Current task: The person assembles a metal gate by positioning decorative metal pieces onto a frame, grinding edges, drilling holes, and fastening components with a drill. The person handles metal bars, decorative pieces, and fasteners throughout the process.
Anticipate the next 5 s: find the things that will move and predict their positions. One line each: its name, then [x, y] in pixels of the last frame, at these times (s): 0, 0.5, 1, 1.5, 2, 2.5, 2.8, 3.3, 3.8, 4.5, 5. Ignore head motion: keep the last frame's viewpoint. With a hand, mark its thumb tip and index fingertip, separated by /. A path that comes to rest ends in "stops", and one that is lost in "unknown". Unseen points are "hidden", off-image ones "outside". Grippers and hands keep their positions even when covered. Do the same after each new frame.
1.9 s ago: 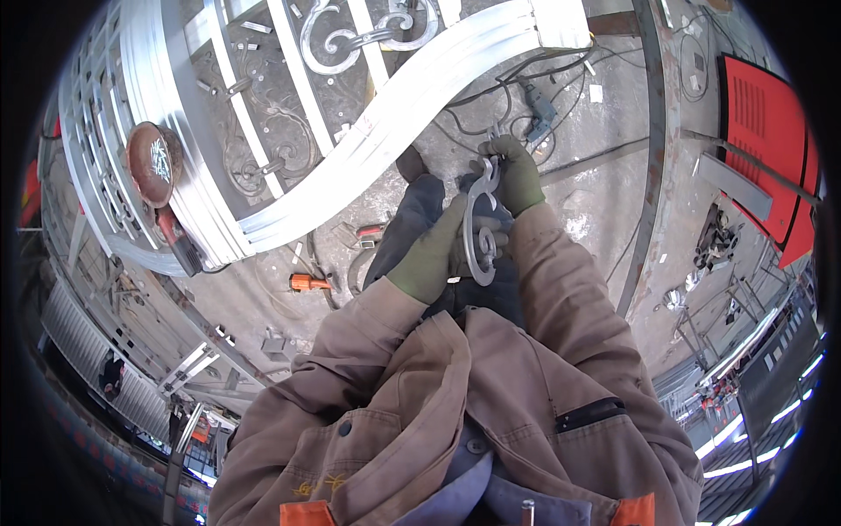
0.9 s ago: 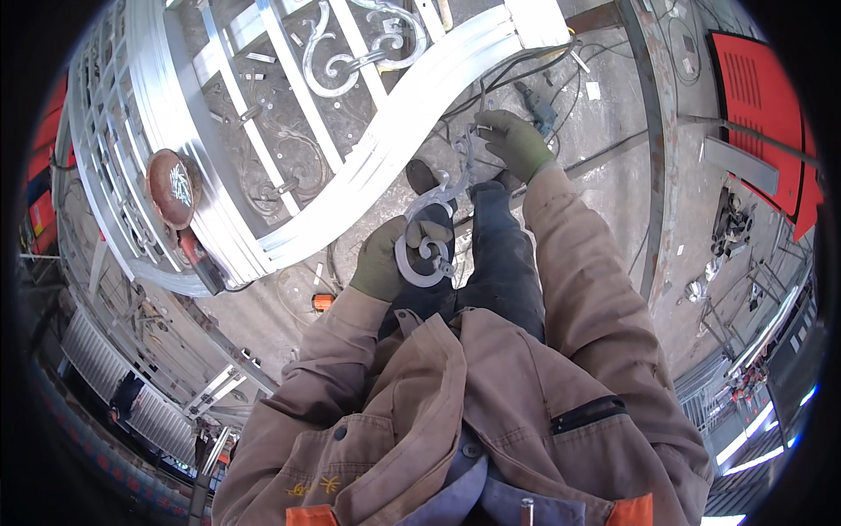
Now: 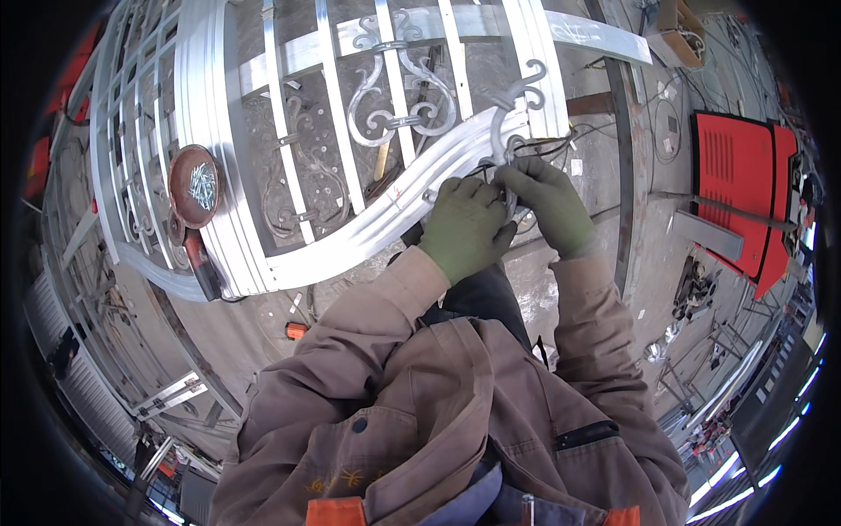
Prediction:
silver decorative metal scroll: [501, 131] [477, 55] [471, 52] [473, 51] [475, 52] [474, 47] [474, 48] [473, 47] [481, 54] stops
left hand: [508, 228]/[497, 211] [454, 104]/[442, 92] [453, 97]/[448, 81] [452, 100]/[455, 83] stops
right hand: [507, 170]/[501, 174] [472, 48]/[474, 55] [472, 51]/[474, 58] [474, 48]/[479, 55] [477, 50]/[481, 49] [478, 37]/[475, 34] [452, 9]/[452, 9] [449, 10]/[453, 2] [516, 77]/[477, 92] [481, 78]/[486, 81] [464, 87]/[469, 86]

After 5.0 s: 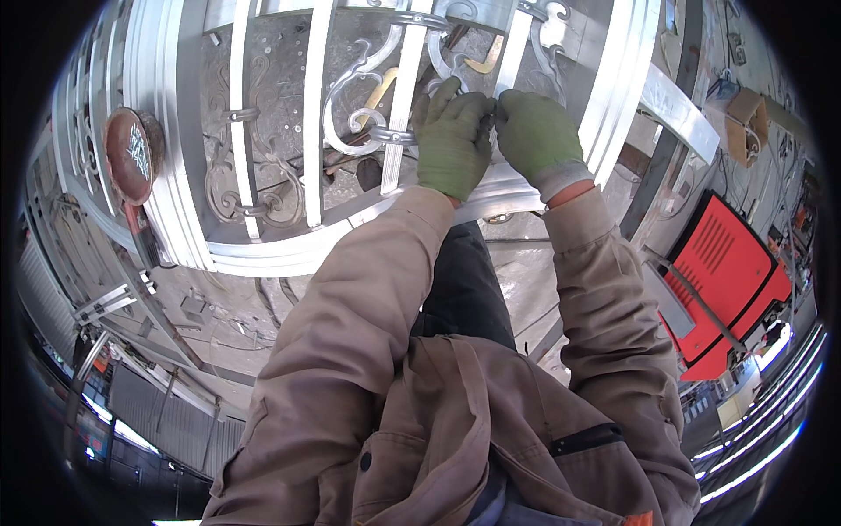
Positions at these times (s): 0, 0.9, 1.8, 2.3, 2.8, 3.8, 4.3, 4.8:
left hand: [485, 119]/[491, 104] [493, 125]/[494, 105] [489, 125]/[496, 107] [482, 127]/[495, 105] [460, 138]/[476, 105] [313, 296]/[315, 290] [276, 269]/[267, 270] [270, 265]/[265, 258]
right hand: [500, 114]/[507, 112] [504, 125]/[504, 119] [502, 120]/[509, 118] [498, 122]/[508, 124] [502, 124]/[512, 113] [309, 286]/[295, 266] [271, 243]/[249, 214] [277, 244]/[254, 213]

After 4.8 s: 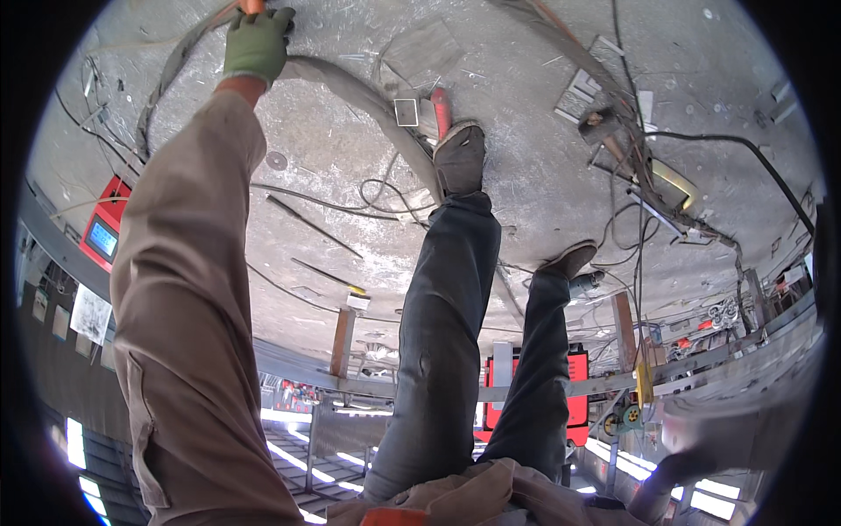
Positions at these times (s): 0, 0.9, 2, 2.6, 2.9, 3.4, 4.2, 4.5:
silver decorative metal scroll: hidden [706, 383] [706, 383] [701, 381] [699, 365] stops
orange and grey rivet gun: [252, 7] outside outside [661, 480] [665, 474] [680, 462] stops
left hand: [276, 35]/[287, 12] outside [683, 461]/[690, 449] [718, 388]/[722, 377] [716, 374]/[719, 358] [713, 373]/[714, 360] stops
right hand: [715, 441]/[745, 434] [605, 485]/[632, 463] [627, 509]/[636, 500] [660, 459]/[670, 448] [663, 454]/[674, 442] [683, 440]/[685, 423] [686, 435]/[685, 419] [686, 434]/[685, 418]

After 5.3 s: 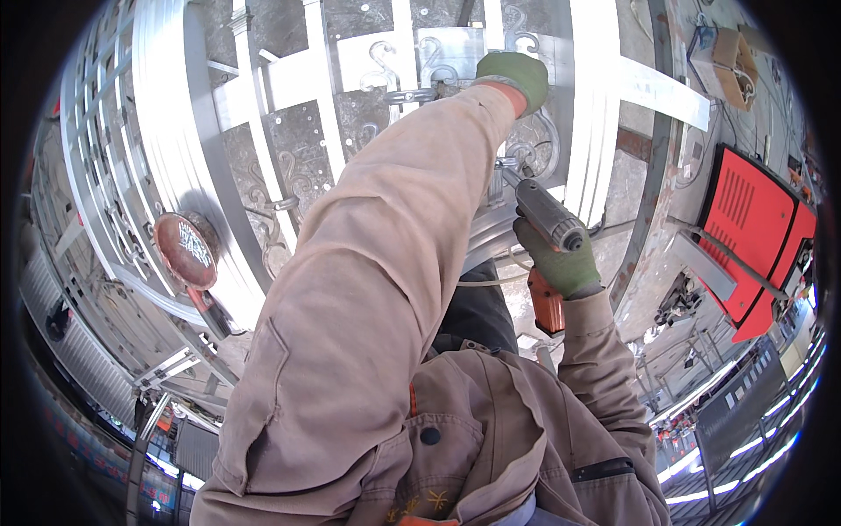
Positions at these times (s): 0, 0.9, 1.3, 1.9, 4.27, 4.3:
silver decorative metal scroll: [543, 118] [518, 131] [533, 120] [536, 120] [536, 131] [537, 130]
orange and grey rivet gun: [547, 245] [489, 193] [481, 188] [482, 193] [571, 118] [572, 117]
left hand: [530, 83]/[528, 82] [526, 84]/[513, 83] [525, 82]/[510, 80] [526, 84]/[513, 78] [543, 105]/[537, 99] [544, 106]/[538, 100]
right hand: [516, 227]/[523, 204] [485, 205]/[496, 190] [477, 197]/[485, 189] [482, 197]/[487, 192] [526, 88]/[528, 82] [525, 88]/[528, 82]

